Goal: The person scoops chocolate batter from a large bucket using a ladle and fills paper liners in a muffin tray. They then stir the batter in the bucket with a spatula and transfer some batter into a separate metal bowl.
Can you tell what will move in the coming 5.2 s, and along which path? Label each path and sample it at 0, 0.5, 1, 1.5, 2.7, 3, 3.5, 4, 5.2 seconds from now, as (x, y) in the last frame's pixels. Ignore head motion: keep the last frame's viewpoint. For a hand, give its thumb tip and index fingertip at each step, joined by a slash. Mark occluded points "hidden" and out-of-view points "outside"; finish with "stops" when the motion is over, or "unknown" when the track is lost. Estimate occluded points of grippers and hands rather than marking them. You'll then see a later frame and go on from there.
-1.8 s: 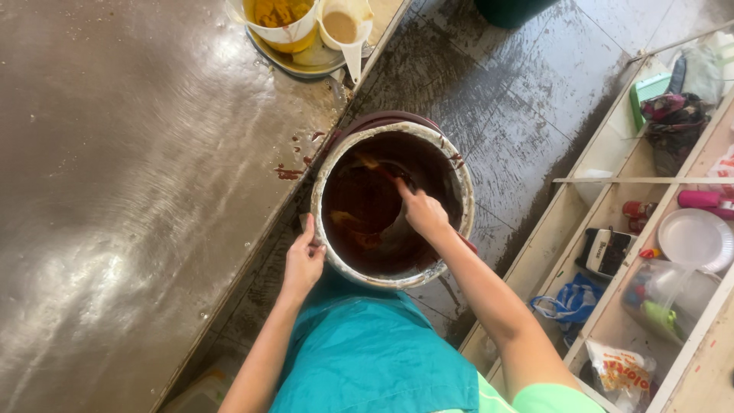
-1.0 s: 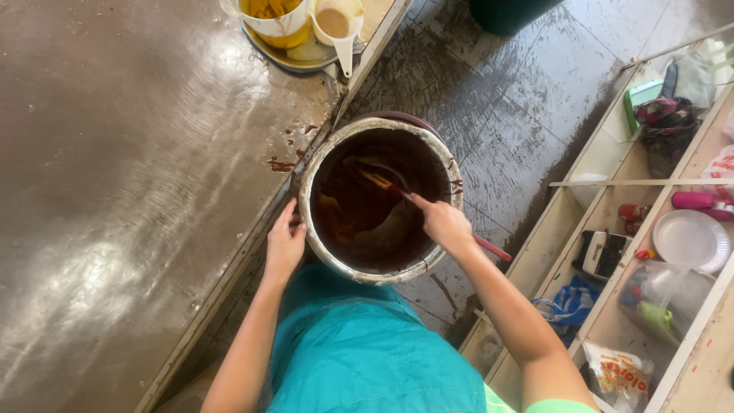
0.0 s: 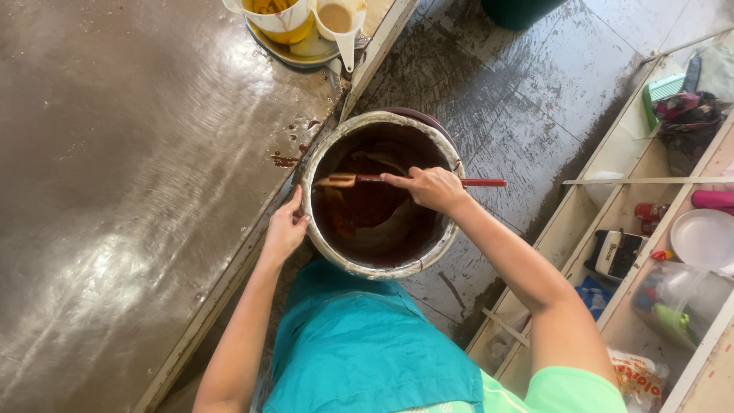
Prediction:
red-handled spatula: (407, 180) (438, 206) (441, 205) (402, 209) (435, 197) (428, 193) (409, 206) (450, 194) (398, 183)
left hand: (309, 218)/(299, 184) (310, 228)/(293, 198) (323, 239)/(305, 203) (312, 225)/(300, 191) (311, 231)/(292, 201) (319, 240)/(300, 206) (311, 224)/(292, 194) (321, 230)/(309, 198) (306, 210)/(293, 185)
right hand: (414, 181)/(382, 174) (443, 217)/(424, 187) (437, 211)/(428, 177) (396, 210)/(372, 202) (434, 203)/(413, 176) (422, 190)/(410, 165) (403, 206)/(383, 195) (444, 194)/(433, 169) (388, 194)/(388, 196)

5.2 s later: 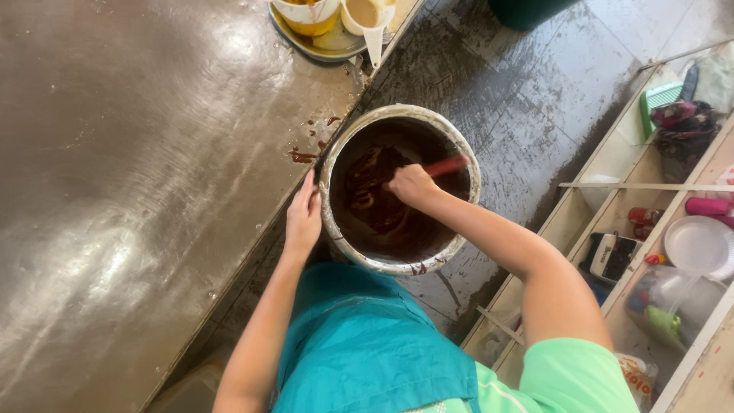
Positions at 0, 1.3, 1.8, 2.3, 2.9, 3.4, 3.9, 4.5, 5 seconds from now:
red-handled spatula: (408, 179) (433, 185) (451, 208) (434, 191) (468, 198) (405, 189) (442, 163) (429, 189) (466, 201)
left hand: (319, 196)/(309, 169) (338, 235)/(324, 202) (336, 215)/(318, 184) (337, 224)/(325, 188) (339, 216)/(326, 179) (324, 191)/(321, 155) (336, 224)/(323, 194) (332, 235)/(314, 209) (326, 212)/(315, 192)
right hand: (398, 190)/(397, 191) (422, 177)/(421, 177) (450, 216)/(440, 184) (427, 191)/(418, 163) (463, 215)/(467, 179) (392, 191)/(376, 185) (432, 159)/(414, 145) (425, 195)/(405, 187) (455, 198)/(445, 176)

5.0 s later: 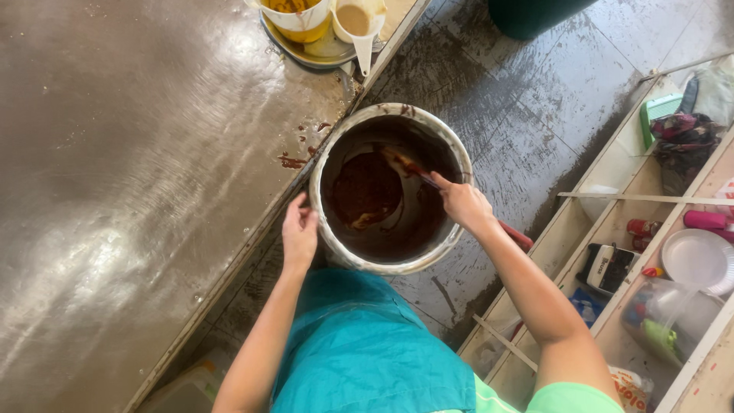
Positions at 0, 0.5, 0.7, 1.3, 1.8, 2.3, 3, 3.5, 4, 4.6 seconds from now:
red-handled spatula: (455, 196) (416, 180) (389, 186) (443, 179) (400, 171) (430, 153) (438, 165) (405, 177) (443, 164) (420, 191)
left hand: (316, 212)/(305, 192) (327, 231)/(311, 202) (321, 229)/(303, 200) (324, 204)/(304, 176) (328, 216)/(310, 182) (322, 195)/(312, 160) (327, 215)/(309, 186) (321, 197)/(310, 168) (338, 226)/(314, 194) (323, 213)/(303, 181)
right hand: (444, 193)/(434, 172) (409, 180)/(392, 156) (379, 186)/(358, 179) (442, 179)/(433, 153) (385, 177)/(374, 182) (424, 149)/(407, 135) (433, 164)/(420, 156) (393, 181)/(380, 178) (433, 160)/(419, 142) (416, 196)/(399, 182)

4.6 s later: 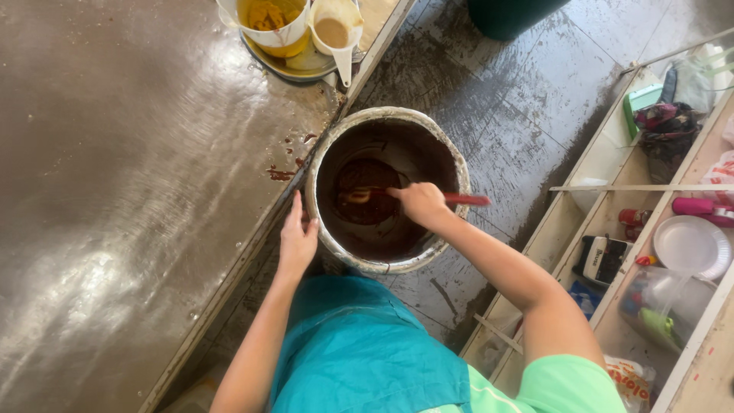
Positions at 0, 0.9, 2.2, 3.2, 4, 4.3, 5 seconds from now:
red-handled spatula: (413, 196) (411, 193) (451, 257) (447, 264) (471, 92) outside outside
left hand: (316, 221)/(296, 190) (332, 236)/(312, 200) (325, 230)/(309, 203) (310, 229)/(291, 200) (279, 168)/(272, 142) (253, 114)/(247, 84) (273, 114)/(272, 77)
right hand: (409, 201)/(392, 188) (403, 196)/(385, 192) (454, 274)/(450, 245) (449, 269)/(441, 241) (478, 119)/(473, 102) outside outside

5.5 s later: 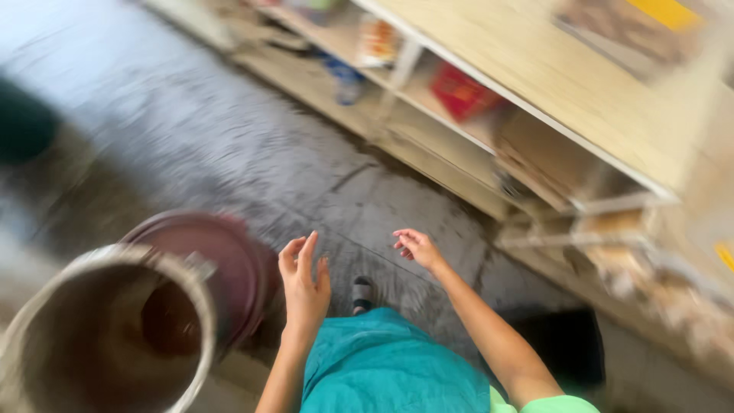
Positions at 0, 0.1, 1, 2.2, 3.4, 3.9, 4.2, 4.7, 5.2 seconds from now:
round metal pan: hidden hidden hidden (494, 207) outside outside outside outside outside
left hand: (324, 261)/(316, 235) (367, 253)/(368, 228) (416, 264)/(424, 254) (390, 313)/(394, 301) outside outside outside outside outside
right hand: (401, 235)/(395, 233) (427, 251)/(420, 249) (526, 208)/(522, 209) (484, 220)/(481, 225) outside outside outside outside outside

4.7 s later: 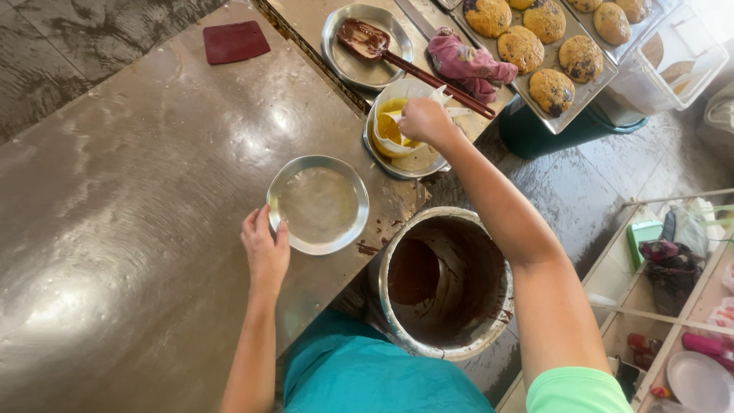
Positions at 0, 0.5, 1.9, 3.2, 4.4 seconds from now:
small white measuring cup: (400, 126) (409, 94) (470, 177) (377, 258) (429, 260)
round metal pan: (318, 204) (319, 197) (296, 181) (298, 194) (397, 253)
left hand: (283, 224)/(267, 207) (276, 221)/(265, 200) (271, 259)/(266, 240) (272, 243)/(254, 229) (365, 287)/(360, 260)
right hand: (404, 123)/(409, 125) (413, 110)/(424, 109) (501, 208)/(490, 209) (380, 263)/(374, 259) (474, 274)/(467, 276)

